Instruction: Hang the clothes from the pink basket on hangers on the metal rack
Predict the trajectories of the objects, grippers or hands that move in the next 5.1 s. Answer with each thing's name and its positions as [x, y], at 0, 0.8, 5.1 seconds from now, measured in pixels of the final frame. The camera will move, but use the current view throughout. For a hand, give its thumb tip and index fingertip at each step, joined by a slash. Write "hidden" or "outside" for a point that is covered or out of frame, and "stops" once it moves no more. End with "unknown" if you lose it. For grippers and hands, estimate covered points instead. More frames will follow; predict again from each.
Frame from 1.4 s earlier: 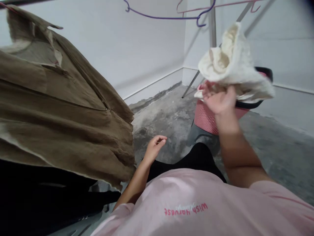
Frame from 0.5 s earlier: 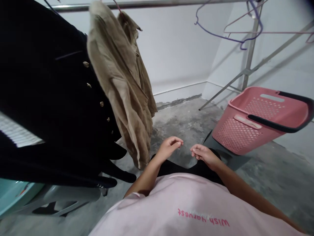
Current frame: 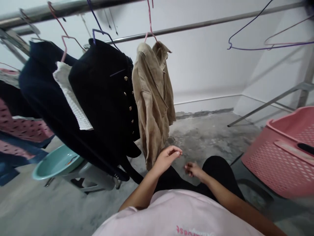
tan collared shirt: [153, 102] [159, 108] outside
left hand: [180, 152]/[182, 153] [163, 62]/[152, 35] [195, 171]/[191, 172]
right hand: [182, 169]/[186, 170] [184, 180]/[186, 181] [191, 159]/[193, 162]

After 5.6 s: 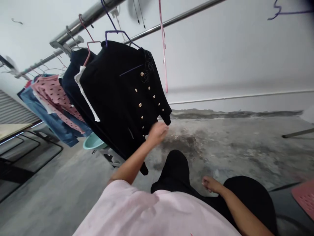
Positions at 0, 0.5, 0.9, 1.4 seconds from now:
black jacket with gold buttons: [125, 92] [127, 93] [123, 100] [130, 95]
left hand: [168, 129]/[170, 129] [143, 103]/[138, 104] [103, 84]/[84, 71] [93, 85]/[89, 81]

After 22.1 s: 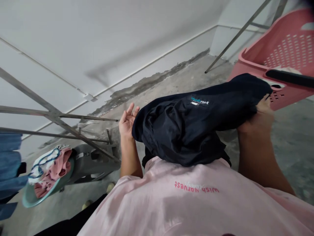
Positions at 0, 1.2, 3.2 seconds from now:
navy garment with logo: [191, 121] [188, 131] [149, 129]
left hand: [127, 109]/[136, 104] [143, 127]/[147, 123] unknown
right hand: [260, 93]/[252, 92] [228, 114]/[228, 111] [174, 137]/[172, 132]

